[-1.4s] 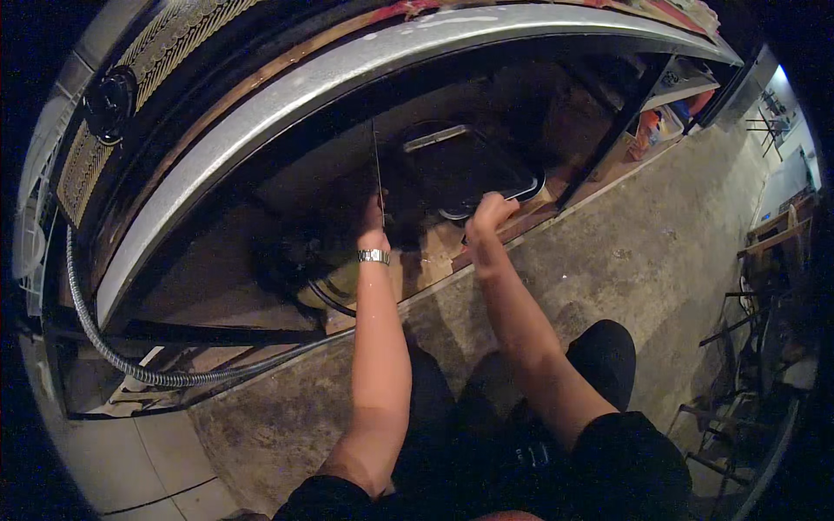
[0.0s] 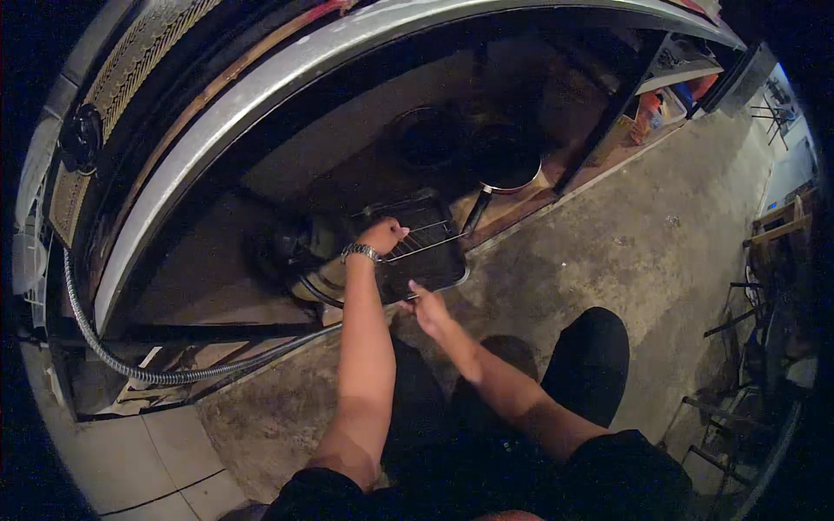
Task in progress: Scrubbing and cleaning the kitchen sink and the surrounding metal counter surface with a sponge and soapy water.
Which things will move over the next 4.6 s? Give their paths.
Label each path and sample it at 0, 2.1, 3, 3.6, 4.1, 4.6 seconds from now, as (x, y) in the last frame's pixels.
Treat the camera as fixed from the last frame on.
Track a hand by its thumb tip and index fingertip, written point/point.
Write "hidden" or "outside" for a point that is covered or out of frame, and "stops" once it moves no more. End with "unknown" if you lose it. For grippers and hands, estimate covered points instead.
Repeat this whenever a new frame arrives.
dark metal baking tray: (414, 247) (554, 192) (533, 197) (533, 197) (533, 197) hidden
metal wire rack: (420, 237) (549, 213) (536, 203) (529, 208) (529, 208) hidden
left hand: (407, 226)/(397, 234) (586, 183)/(573, 183) (578, 199)/(565, 204) (722, 295)/(728, 302) unknown
right hand: (410, 285)/(407, 280) (604, 212)/(597, 209) (574, 223)/(568, 236) (756, 202)/(747, 227) unknown

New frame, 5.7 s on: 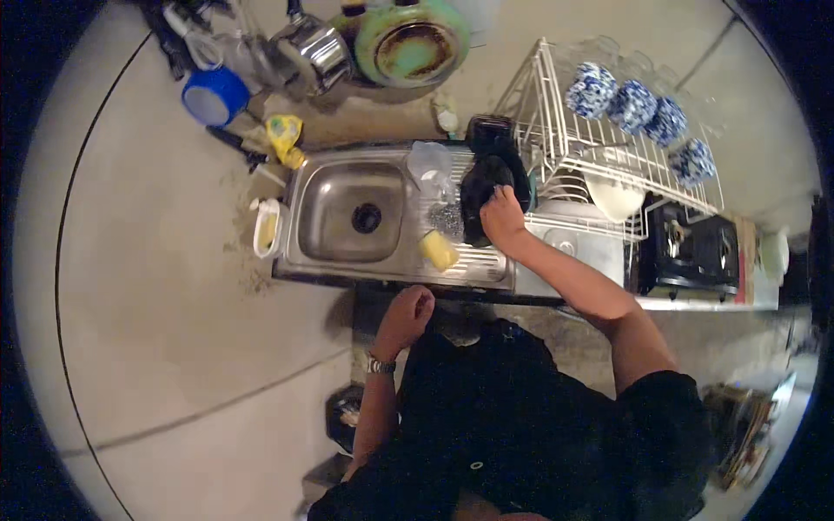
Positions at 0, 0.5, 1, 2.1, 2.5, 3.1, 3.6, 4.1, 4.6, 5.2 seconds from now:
black stove burner grate: (485, 198) (498, 224) (697, 284) (679, 230) stops
black stove burner grate: (508, 169) (508, 169) (508, 169) (508, 169) (508, 169) (477, 202) (464, 191) (540, 250) (693, 296) (732, 246)
left hand: (430, 304)/(427, 299) (424, 262)/(423, 260) (494, 237)/(484, 213) (500, 300)/(499, 299) (503, 247)/(490, 219) (503, 239)/(493, 213) (475, 206)/(460, 192) (550, 286)/(538, 263) (709, 337)/(714, 317) (735, 303)/(735, 288)
right hand: (490, 216)/(496, 216) (516, 255)/(525, 247) (701, 309)/(705, 315) (693, 245)/(693, 242) (695, 273)/(693, 276) (662, 324)/(661, 334) (661, 315)/(659, 316) (661, 296)/(660, 295) (715, 300)/(718, 289) (751, 264)/(753, 267)

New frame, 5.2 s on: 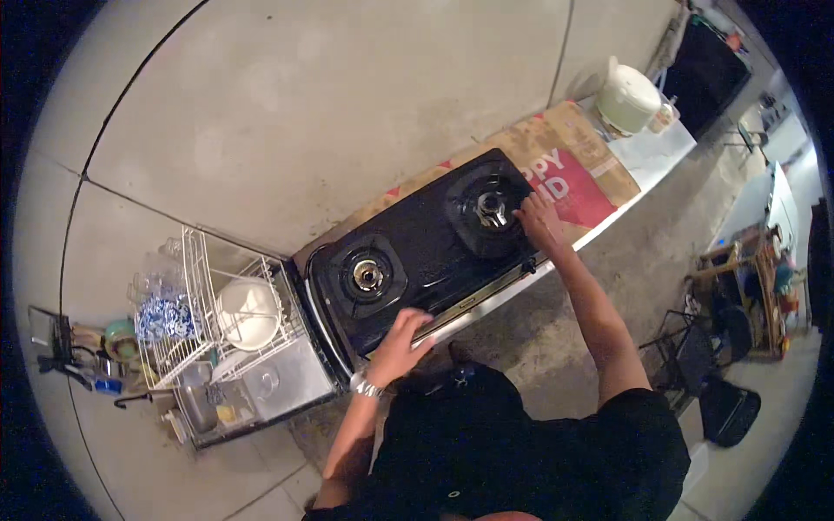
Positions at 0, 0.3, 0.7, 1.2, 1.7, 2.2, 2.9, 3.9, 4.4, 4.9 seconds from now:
black stove burner grate: (489, 208) (491, 204) (495, 206) (512, 205) stops
clear plastic measuring jug: (195, 376) (195, 376) (195, 376) (195, 376) (195, 376) (201, 381) (185, 396) (207, 441) (181, 418) (181, 426)
yellow sponge: (225, 414) (225, 414) (225, 414) (225, 414) (225, 414) (225, 414) (225, 414) (238, 408) (213, 408) (175, 373)
left hand: (435, 342)/(429, 319) (375, 394)/(373, 392) (358, 408)/(357, 409) (332, 462)/(332, 461) (302, 490)/(303, 487) (265, 502)/(269, 502) (162, 416)/(155, 412) (238, 412)/(232, 401) (205, 402)/(207, 400) (173, 376)/(176, 376)
right hand: (517, 212)/(527, 211) (515, 204)/(523, 203) (517, 209)/(521, 200) (391, 322)/(394, 322) (267, 420)/(272, 423) (209, 390)/(215, 382) (191, 396)/(198, 397) (214, 435)/(224, 438) (189, 419)/(194, 419) (186, 422)/(191, 423)

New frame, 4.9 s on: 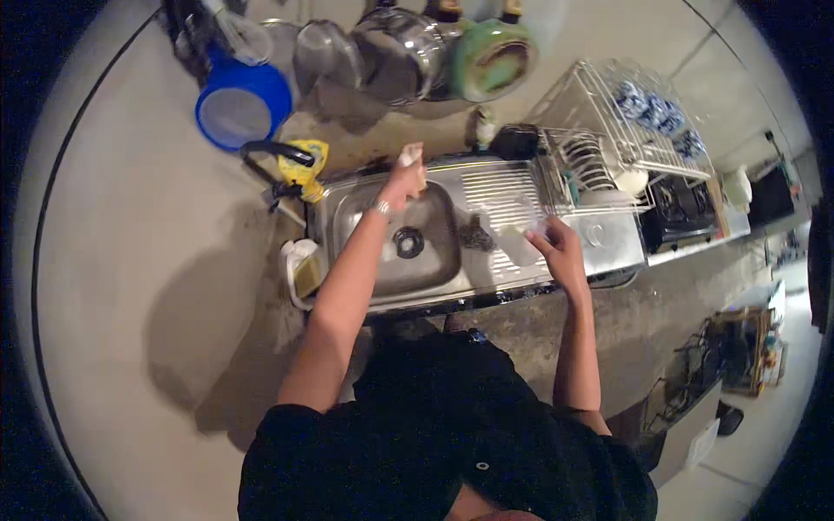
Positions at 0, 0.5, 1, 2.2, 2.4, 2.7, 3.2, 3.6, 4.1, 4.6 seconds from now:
clear plastic measuring jug: (521, 238) (585, 298) (554, 272) (571, 266) (568, 269) (562, 265) (562, 189) (545, 168) (466, 208) (404, 187)
yellow sponge: (413, 159) (530, 164) (405, 213) (378, 254) (376, 258) (374, 266) (375, 273) (370, 273) (377, 227) (374, 279)
left hand: (421, 160)/(426, 162) (535, 173)/(525, 173) (410, 213)/(402, 215) (381, 249)/(384, 256) (377, 243)/(380, 251) (374, 253)/(379, 256) (377, 265)/(378, 262) (371, 258)/(370, 258) (378, 220)/(380, 224) (381, 283)/(373, 272)
right hand: (529, 235)/(542, 241) (593, 301)/(599, 307) (562, 261)/(576, 270) (562, 252)/(583, 257) (558, 258)/(577, 259) (551, 252)/(569, 250) (538, 193)/(554, 188) (526, 187)/(539, 177) (469, 222)/(491, 223) (419, 194)/(425, 195)

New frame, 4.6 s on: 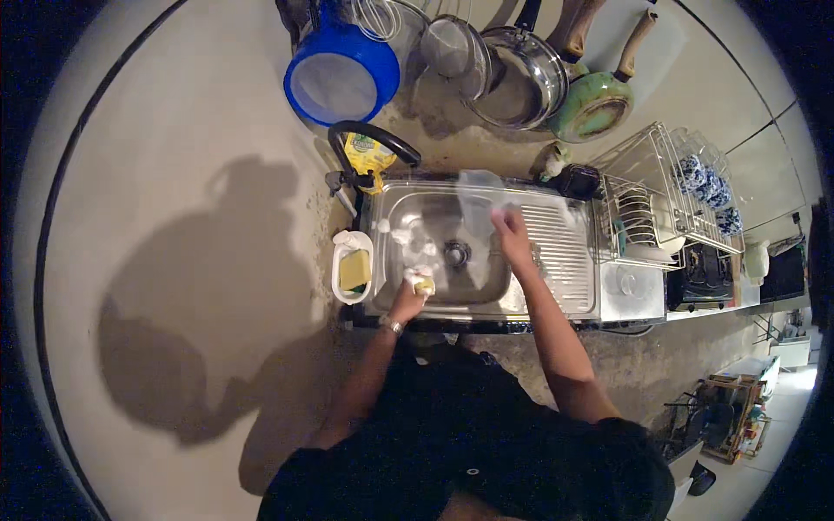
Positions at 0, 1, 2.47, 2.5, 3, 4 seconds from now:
clear plastic measuring jug: (482, 202) (453, 239) (396, 183) (396, 183) (451, 229) (434, 212)
yellow sponge: (422, 283) (429, 265) (405, 288) (411, 288) (413, 259) (418, 209)
left hand: (429, 289)/(424, 275) (432, 268)/(429, 262) (405, 290)/(403, 277) (410, 288)/(407, 273) (419, 262)/(408, 243) (414, 218)/(405, 202)
right hand: (496, 212)/(499, 214) (474, 261)/(483, 239) (470, 241)/(481, 223) (485, 247)/(496, 228) (457, 258)/(475, 229) (439, 216)/(448, 211)

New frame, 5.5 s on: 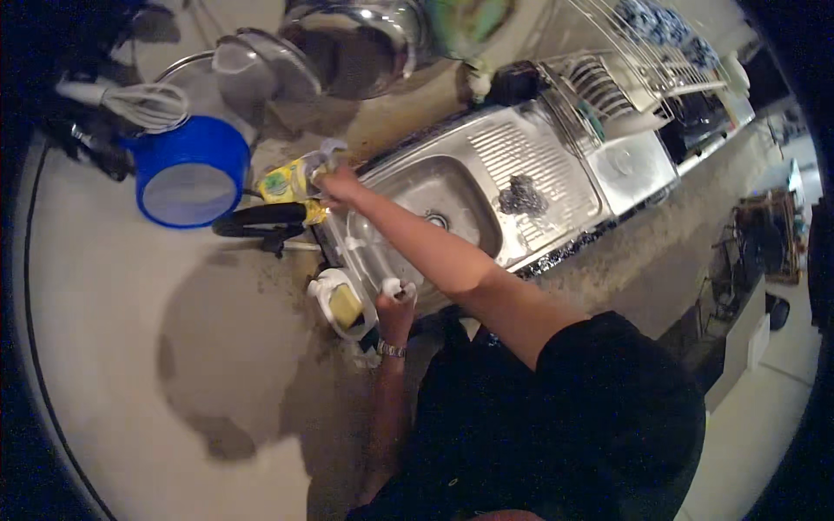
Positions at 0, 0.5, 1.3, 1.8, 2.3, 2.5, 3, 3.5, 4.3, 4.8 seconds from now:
clear plastic measuring jug: (326, 167) (357, 199) (367, 151) (362, 153) stops
yellow sponge: (328, 167) (373, 175) (373, 175) (373, 175) (373, 175) (373, 175) (373, 175) hidden hidden hidden
steel wool scrubber: (521, 195) (532, 197) (572, 180) (521, 197) (634, 199) (664, 184) (568, 208) (544, 185) (505, 202) (552, 170)
left hand: (414, 283)/(411, 280) (412, 273)/(402, 261) (353, 148)/(355, 149) (371, 166)/(364, 167) (377, 170)/(369, 171) (380, 176)/(372, 175) (378, 187)/(375, 181) (433, 275)/(427, 268) (434, 284)/(428, 283) (429, 291)/(422, 286)
right hand: (333, 175)/(344, 170) (522, 218)/(522, 196) (583, 180)/(585, 177) (543, 199)/(544, 190) (669, 188)/(658, 184) (682, 182)/(680, 181) (601, 211)/(608, 197) (562, 189)/(564, 180) (512, 209)/(514, 201) (550, 176)/(554, 164)

